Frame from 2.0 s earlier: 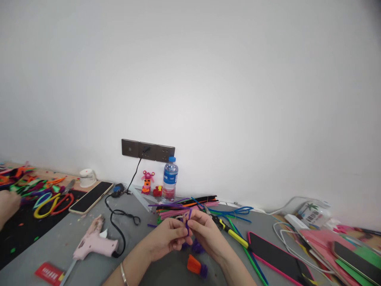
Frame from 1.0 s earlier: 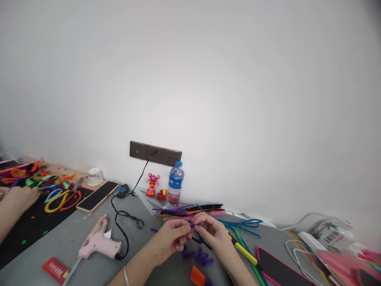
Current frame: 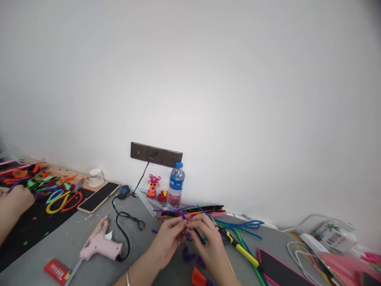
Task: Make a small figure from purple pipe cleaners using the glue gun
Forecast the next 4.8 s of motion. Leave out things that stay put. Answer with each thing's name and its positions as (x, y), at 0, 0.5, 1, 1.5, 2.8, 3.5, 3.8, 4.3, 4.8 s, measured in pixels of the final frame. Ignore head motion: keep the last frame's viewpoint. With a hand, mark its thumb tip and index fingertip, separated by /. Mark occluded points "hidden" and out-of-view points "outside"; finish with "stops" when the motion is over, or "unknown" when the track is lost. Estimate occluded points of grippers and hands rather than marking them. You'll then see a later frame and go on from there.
purple pipe cleaner: (185, 219) (187, 222) (188, 223) (190, 224) (192, 229) (196, 233) (195, 230) stops
left hand: (188, 221)/(190, 217) (190, 223)/(185, 226) (190, 223)/(185, 224) (193, 226)/(188, 228) (198, 232)/(190, 236) (198, 237)/(189, 241) (194, 226)/(192, 234) (193, 231)/(190, 233) (190, 229)/(189, 235)
right hand: (192, 229)/(187, 231) (194, 227)/(194, 232) (196, 225)/(194, 232) (198, 229)/(199, 236) (196, 231)/(197, 237) (195, 237)/(195, 235) (194, 229)/(195, 229) (195, 227)/(195, 229) (193, 228)/(198, 233)

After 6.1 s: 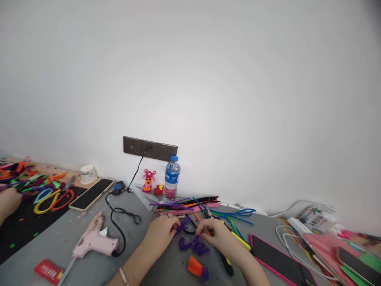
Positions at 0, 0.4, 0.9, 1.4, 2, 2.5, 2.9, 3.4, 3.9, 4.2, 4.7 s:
purple pipe cleaner: (182, 226) (188, 221) (191, 215) (193, 209) (189, 207) (195, 216) (194, 224) (189, 224) (214, 211) (215, 206) (213, 207)
folded purple pipe cleaner piece: (184, 245) (184, 245) (184, 245) (184, 245) (184, 245) (184, 245) (184, 245) (184, 245) (184, 240) (187, 242) (186, 225)
left hand: (171, 231)/(180, 229) (182, 221)/(188, 222) (181, 218)/(187, 219) (181, 215)/(184, 221) (179, 211)/(183, 209) (185, 215)/(191, 219) (195, 234)/(192, 232) (190, 235)/(186, 235) (189, 239)/(194, 240) (190, 247)/(196, 244) (188, 226)/(190, 224)
right hand: (206, 237)/(196, 238) (198, 223)/(193, 221) (203, 212)/(203, 216) (213, 204)/(208, 201) (203, 208)/(200, 206) (197, 211)/(195, 214) (191, 224)/(190, 223) (191, 222)/(191, 223) (210, 205)/(207, 201) (213, 203)/(217, 209) (209, 204)/(212, 202)

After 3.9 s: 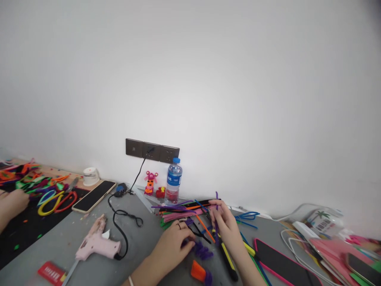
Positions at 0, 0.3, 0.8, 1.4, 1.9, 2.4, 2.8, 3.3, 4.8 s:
purple pipe cleaner: (217, 213) (218, 209) (216, 210) (210, 218) (205, 220) (203, 219) (203, 223) (205, 228) (202, 221)
folded purple pipe cleaner piece: (187, 242) (190, 245) (188, 228) (192, 221) (190, 220) (189, 219) (193, 224) (196, 231) (193, 247)
left hand: (192, 242)/(197, 243) (193, 250)/(199, 248) (190, 228)/(193, 226) (190, 224)/(188, 221) (190, 223)/(188, 220) (187, 215)/(187, 216) (190, 219)/(187, 220) (192, 224)/(189, 226) (195, 225)/(193, 228)
right hand: (212, 207)/(210, 204) (216, 205)/(220, 212) (212, 206)/(215, 204) (201, 214)/(203, 213) (195, 215)/(198, 221) (195, 217)/(196, 221) (199, 223)/(199, 228) (203, 230)/(202, 234) (196, 221)/(196, 223)

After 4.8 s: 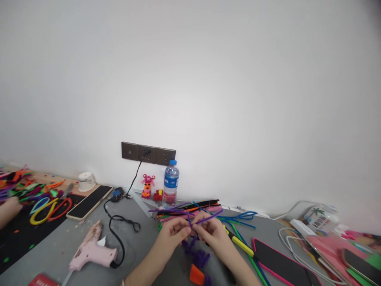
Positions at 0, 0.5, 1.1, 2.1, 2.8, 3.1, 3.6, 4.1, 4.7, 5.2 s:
purple pipe cleaner: (199, 223) (197, 223) (195, 226) (195, 223) (196, 224) (194, 225) (193, 224) (191, 224) (189, 226) (185, 221)
left hand: (192, 227)/(191, 231) (190, 224)/(186, 232) (194, 234)/(189, 233) (188, 224)/(186, 222) (187, 226)/(187, 222) (187, 226)/(188, 223) (186, 224)/(186, 225) (186, 221)/(184, 220) (186, 220)/(185, 221) (181, 215)/(179, 220)
right hand: (193, 223)/(194, 226) (194, 223)/(194, 224) (195, 223)/(198, 224) (194, 224)/(196, 225) (195, 223)/(195, 225) (193, 224)/(195, 227) (191, 224)/(195, 227) (188, 224)/(194, 228) (186, 227)/(189, 226) (193, 220)/(194, 221)

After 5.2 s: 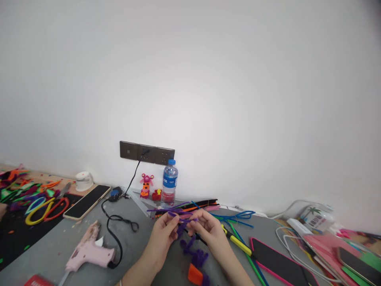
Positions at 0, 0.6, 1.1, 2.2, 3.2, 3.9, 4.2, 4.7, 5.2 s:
purple pipe cleaner: (184, 222) (188, 223) (188, 229) (190, 225) (188, 225) (189, 228) (190, 230) (192, 237) (195, 248)
left hand: (180, 216)/(178, 220) (188, 226)/(181, 228) (199, 250)/(189, 246) (187, 236)/(190, 252) (189, 230)/(184, 228) (190, 235)/(189, 234) (186, 235)/(189, 234) (191, 241)/(197, 247) (192, 250)/(194, 246)
right hand: (192, 220)/(192, 222) (197, 217)/(198, 220) (189, 230)/(190, 230) (190, 219)/(195, 224) (190, 220)/(190, 218) (192, 219)/(194, 225) (192, 221)/(192, 228) (193, 237)/(194, 240) (196, 249)/(199, 251)

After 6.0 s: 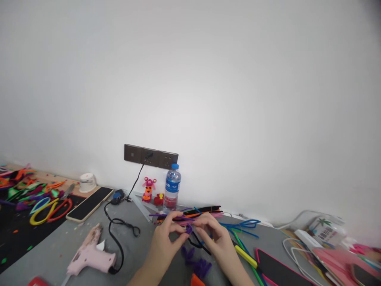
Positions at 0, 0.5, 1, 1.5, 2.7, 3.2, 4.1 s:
purple pipe cleaner: (189, 229) (189, 232) (189, 232) (190, 231) (193, 255) stops
purple pipe cleaner: hidden (177, 239) (177, 239) (177, 239) (188, 222) (191, 236) (198, 227)
left hand: (186, 233)/(184, 216) (186, 234)/(189, 215) (185, 234)/(188, 217) (186, 236)/(190, 224) (177, 234)/(183, 228) (176, 227)/(182, 227) (190, 236)/(198, 240)
right hand: (197, 225)/(194, 227) (193, 233)/(191, 233) (191, 234)/(191, 237) (194, 230)/(196, 237) (196, 228)/(194, 232) (194, 226)/(192, 232) (217, 212)/(209, 218)

